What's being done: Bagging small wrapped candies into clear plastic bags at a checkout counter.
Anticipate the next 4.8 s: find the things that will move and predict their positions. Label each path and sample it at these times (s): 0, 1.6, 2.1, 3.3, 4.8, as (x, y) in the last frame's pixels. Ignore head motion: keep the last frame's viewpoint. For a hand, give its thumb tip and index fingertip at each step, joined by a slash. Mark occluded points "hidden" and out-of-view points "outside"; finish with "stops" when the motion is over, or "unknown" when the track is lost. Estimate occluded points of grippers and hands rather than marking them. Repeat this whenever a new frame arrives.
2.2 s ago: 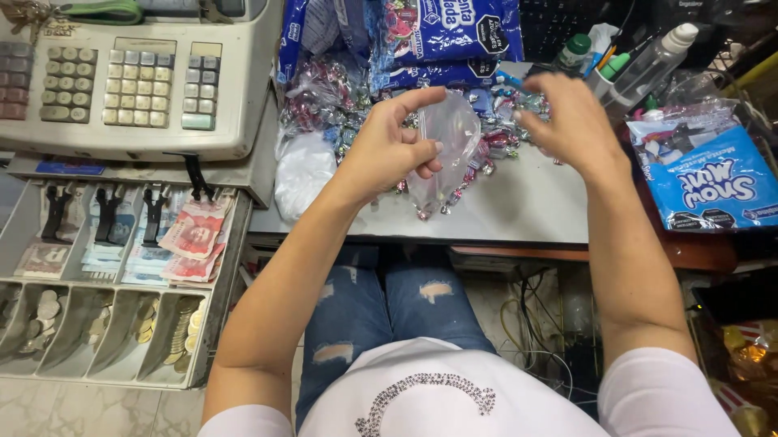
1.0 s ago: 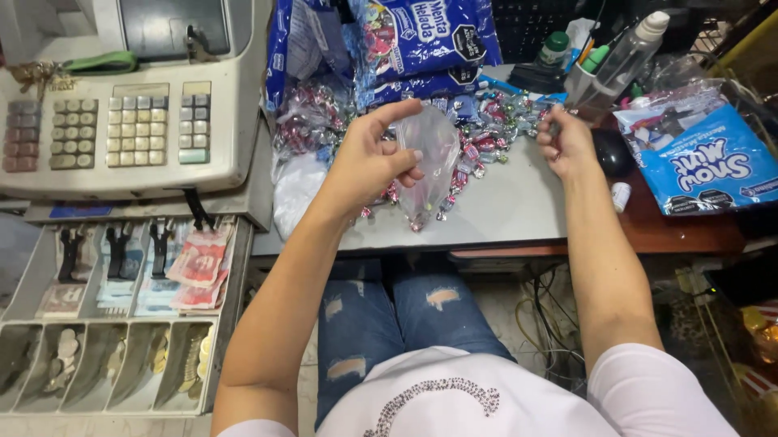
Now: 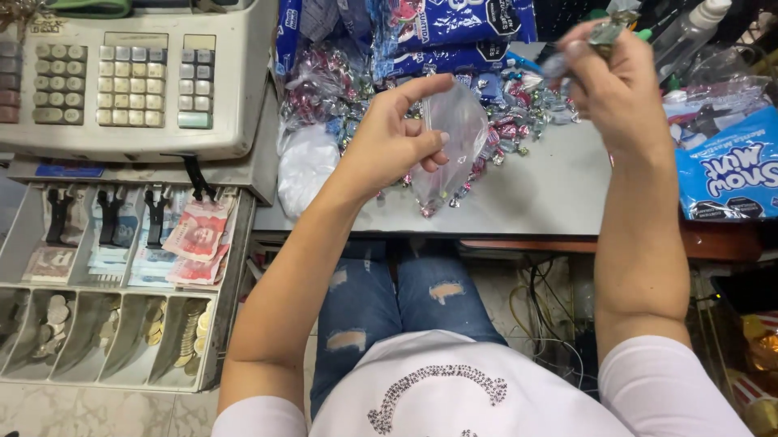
clear plastic bag: (449, 146) (436, 142) (437, 145) (421, 193) (436, 277)
left hand: (442, 138)/(448, 81) (424, 132)/(425, 78) (427, 135)/(429, 79) (408, 152)/(472, 170) (421, 257)/(441, 241)
right hand: (571, 43)/(561, 47) (542, 86)/(536, 79) (571, 123)/(572, 108) (429, 221)/(450, 232) (440, 253)/(448, 242)

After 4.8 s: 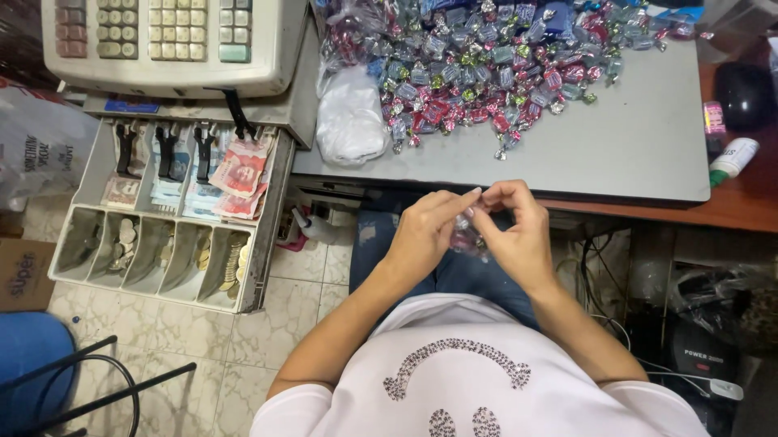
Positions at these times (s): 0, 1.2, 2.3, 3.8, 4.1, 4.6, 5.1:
left hand: (454, 211)/(477, 195) (476, 230)/(475, 220) (364, 377)/(398, 336) (350, 161)/(332, 126) (358, 150)/(341, 127) (353, 154)/(334, 119) (358, 157)/(332, 119)
right hand: (474, 209)/(484, 197) (484, 201)/(484, 205) (418, 42)/(424, 50) (359, 140)/(351, 138) (367, 136)/(364, 136) (368, 147)/(342, 123) (368, 143)/(359, 138)

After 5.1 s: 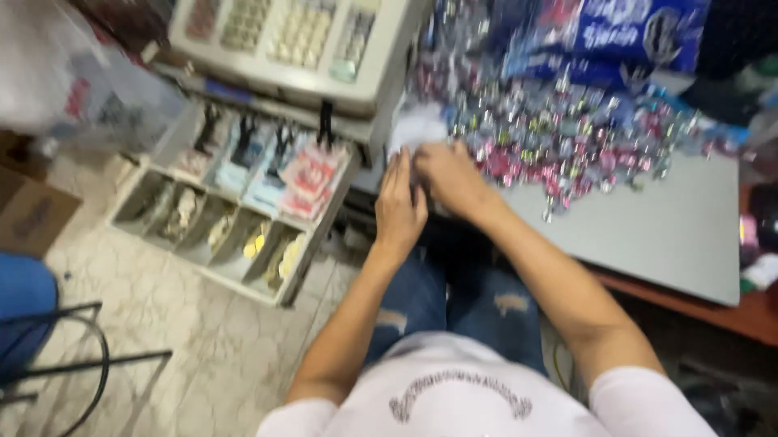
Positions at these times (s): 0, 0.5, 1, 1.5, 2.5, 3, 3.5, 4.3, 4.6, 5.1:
clear plastic bag: hidden hidden hidden hidden hidden hidden (436, 174) (539, 290) (526, 291) (529, 279)
left hand: (416, 189)/(406, 150) (414, 192)/(405, 147) (420, 171)/(428, 159) (419, 168)/(422, 166) (420, 176)/(421, 155) (421, 168)/(426, 157) (418, 177)/(426, 163) (494, 235)/(505, 194) (511, 244)/(508, 205) (526, 287)/(508, 271)
right hand: (425, 178)/(418, 172) (419, 165)/(416, 163) (423, 177)/(443, 165) (438, 172)/(432, 165) (426, 164)/(421, 161) (438, 168)/(433, 159) (458, 176)/(483, 171) (566, 245)/(596, 242) (537, 272)/(565, 230) (544, 283)/(558, 298)

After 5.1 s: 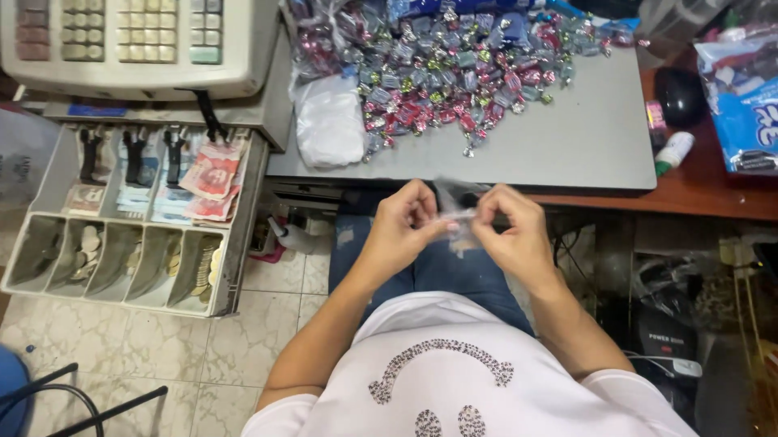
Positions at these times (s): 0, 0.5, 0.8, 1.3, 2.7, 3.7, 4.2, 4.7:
clear plastic bag: (457, 216) (437, 209) (424, 192) (463, 168) (478, 71) (490, 91) (473, 106) (467, 98)
pink wrapped candy: hidden hidden (481, 113) (439, 114) (461, 124) (454, 137) (459, 150) (455, 152)
red wrapped candies: hidden hidden hidden hidden hidden (553, 24) (471, 35) hidden
left hand: (456, 225)/(435, 214) (409, 207)/(426, 200) (407, 193)/(417, 159) (446, 146)/(454, 103) (455, 70)/(485, 15) (493, 71)/(522, 27) (466, 65)/(492, 25) (463, 62)/(481, 18)
right hand: (473, 216)/(486, 226) (479, 147)/(452, 137) (491, 123)/(477, 116) (463, 131)/(453, 127) (562, 55)/(596, 20) outside/(563, 0) outside/(492, 8) outside

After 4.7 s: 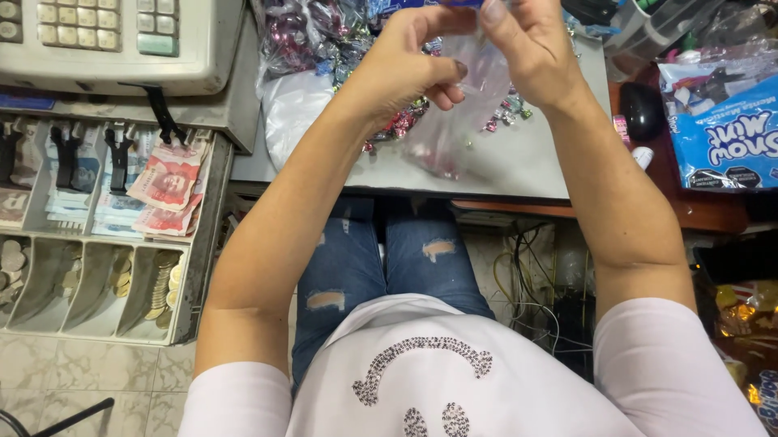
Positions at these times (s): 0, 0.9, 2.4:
clear plastic bag: (459, 109) (461, 92) (452, 90)
left hand: (459, 73)/(477, 25) (449, 77)/(467, 23) (443, 70)/(463, 15)
right hand: (496, 3)/outside (548, 43)/(532, 25) (522, 46)/(543, 8)

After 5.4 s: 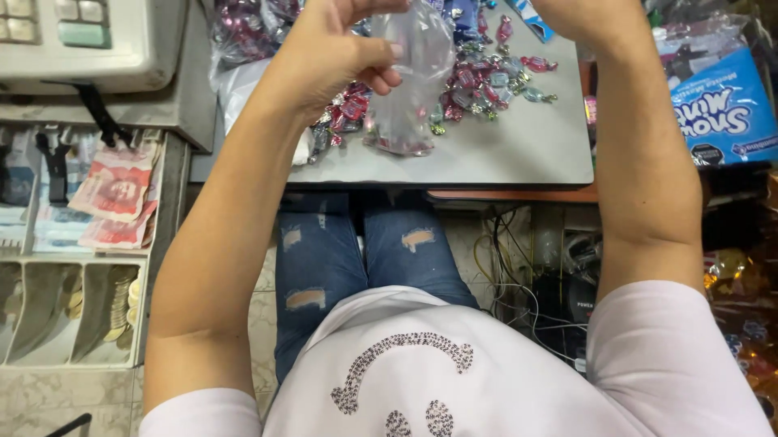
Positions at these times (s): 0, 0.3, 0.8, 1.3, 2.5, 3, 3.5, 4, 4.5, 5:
clear plastic bag: (408, 83) (416, 81) (419, 81) (423, 83) (415, 94) (410, 99) (408, 79) (409, 73) (411, 85) (408, 86)
handful of pink and gray wrapped candies: (535, 79) (535, 79) (535, 81) (559, 74) (456, 30) hidden hidden hidden hidden hidden
pink wrapped candy: (504, 32) (504, 32) (504, 32) (504, 32) (504, 32) (504, 32) (504, 32) (496, 23) (510, 31) (535, 3)
left hand: (396, 54)/outside (400, 54)/outside (404, 59)/(416, 3) (408, 68)/(424, 15) (411, 77)/(425, 14) (408, 76)/(442, 12) (395, 69)/outside (396, 67)/(413, 5) (401, 78)/(417, 12) (405, 72)/(418, 8)
right hand: (499, 10)/outside (530, 75)/(509, 37) (531, 93)/(524, 74) (553, 79)/(548, 73) (492, 25)/(468, 16) unknown

